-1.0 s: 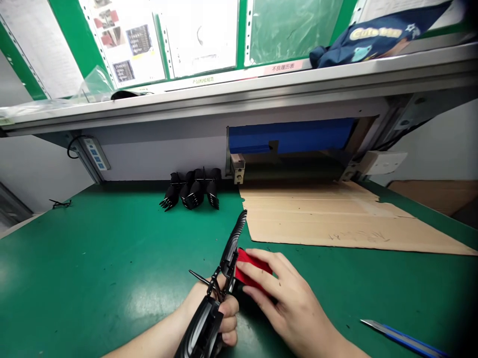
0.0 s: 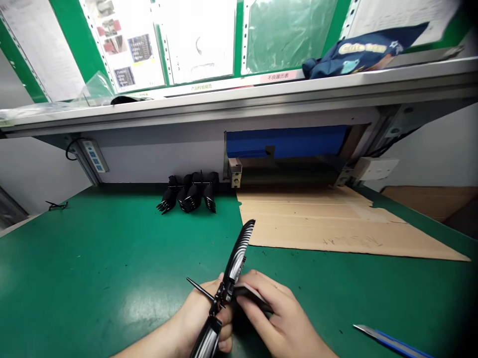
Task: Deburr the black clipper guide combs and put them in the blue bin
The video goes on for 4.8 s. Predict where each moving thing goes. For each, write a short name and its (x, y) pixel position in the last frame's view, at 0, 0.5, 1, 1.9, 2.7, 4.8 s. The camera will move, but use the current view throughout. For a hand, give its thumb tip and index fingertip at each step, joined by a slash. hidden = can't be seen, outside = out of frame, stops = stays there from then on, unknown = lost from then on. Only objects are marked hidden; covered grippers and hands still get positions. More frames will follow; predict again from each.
red sanding pad: (252, 296) (254, 294) (262, 295) (255, 276) stops
bunch of black guide combs: (223, 293) (221, 295) (209, 293) hidden (246, 279) hidden
left hand: (228, 274)/(234, 295) (232, 280)/(234, 301) (212, 257)/(216, 244) outside (237, 279)/(226, 289) unknown
right hand: (250, 278)/(244, 279) (256, 284)/(240, 288) (268, 297)/(251, 265) outside (259, 282)/(258, 266) unknown

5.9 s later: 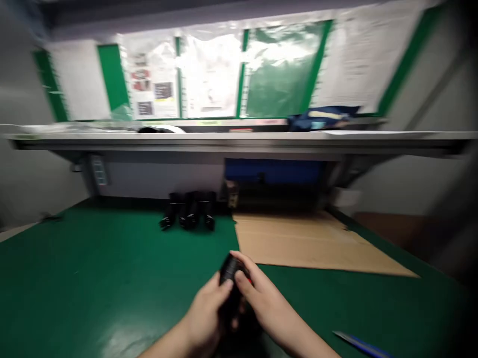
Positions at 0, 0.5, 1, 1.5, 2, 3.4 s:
blue utility knife: (364, 346) (379, 334) (281, 273) (289, 278) hidden hidden
bunch of black guide combs: (232, 288) (240, 305) (241, 305) (242, 317) (245, 321) (246, 305)
left hand: (233, 276)/(241, 276) (235, 277)/(242, 272) (247, 291)/(248, 314) (251, 304)/(254, 327) (244, 308)/(247, 322) (245, 285)/(249, 302)
right hand: (240, 270)/(236, 255) (368, 328)/(367, 336) (257, 300)/(255, 283) (250, 299)/(266, 308) (257, 311)/(272, 326) (274, 296)/(277, 321)

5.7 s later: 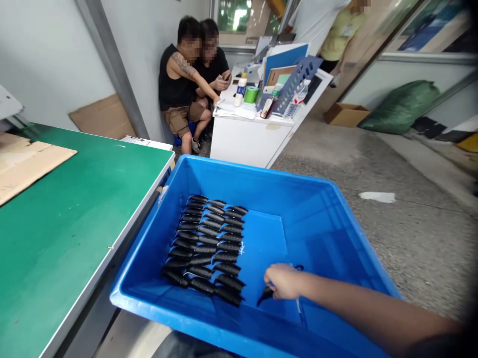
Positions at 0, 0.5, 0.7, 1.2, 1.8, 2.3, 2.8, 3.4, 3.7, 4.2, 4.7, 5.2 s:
curved black guide comb: (266, 294) (254, 307) hidden hidden hidden hidden hidden hidden hidden hidden hidden hidden
right hand: (269, 291)/(275, 287) (242, 269)/(247, 266) (184, 246)/(183, 228) unknown

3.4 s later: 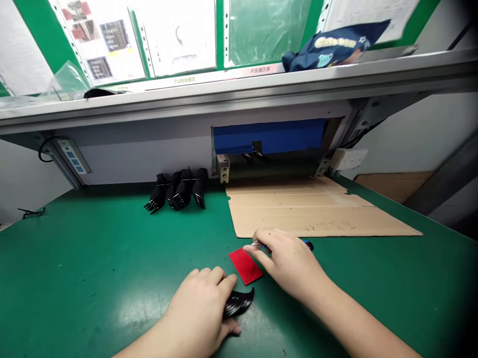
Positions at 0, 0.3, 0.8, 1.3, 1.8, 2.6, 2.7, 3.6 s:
blue utility knife: (284, 247) (259, 249) (248, 258) (234, 294) (234, 273) (273, 271) (274, 270) (253, 284)
bunch of black guide combs: (236, 303) (211, 299) (212, 321) (196, 271) (191, 270) (196, 275) (196, 275) (199, 269)
left hand: (236, 325)/(238, 295) (220, 276)/(220, 282) (216, 315)/(212, 302) (202, 264)/(202, 265) (196, 279)/(192, 251) (198, 288)/(194, 260) (199, 288)/(194, 259) (203, 276)/(199, 252)
right hand: (249, 245)/(258, 251) (254, 261)/(241, 243) (234, 254)/(235, 252) (218, 289)/(224, 298) (222, 300)/(228, 279) (221, 300)/(235, 291) (221, 301)/(237, 293) (225, 287)/(234, 287)

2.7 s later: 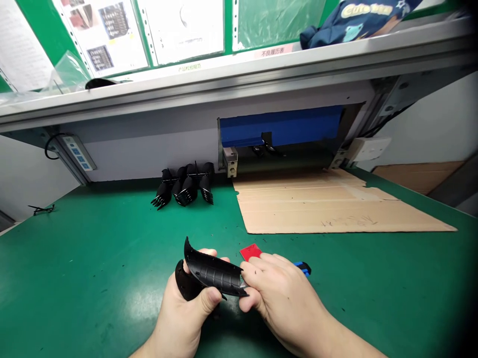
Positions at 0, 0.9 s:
blue utility knife: (299, 270) (276, 284)
left hand: (216, 288)/(207, 257) (219, 275)/(212, 249)
right hand: (241, 303)/(255, 292) (244, 287)/(253, 287)

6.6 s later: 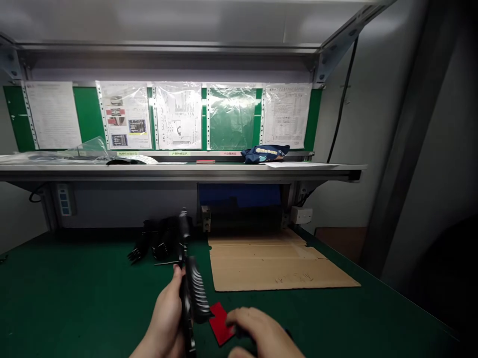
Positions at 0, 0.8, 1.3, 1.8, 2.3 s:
red sanding pad: (220, 323) (208, 294) (195, 312) (210, 289) (215, 302)
bunch of black guide combs: (190, 283) (179, 305) (183, 323) (181, 315) (188, 322)
left hand: (179, 266)/(191, 265) (175, 305)/(190, 315) (181, 323)/outside (182, 319)/(191, 337) (184, 322)/outside
right hand: (232, 336)/(230, 313) (212, 306)/(208, 287) (203, 328)/(191, 307) (213, 303)/(206, 287) (209, 303)/(207, 306)

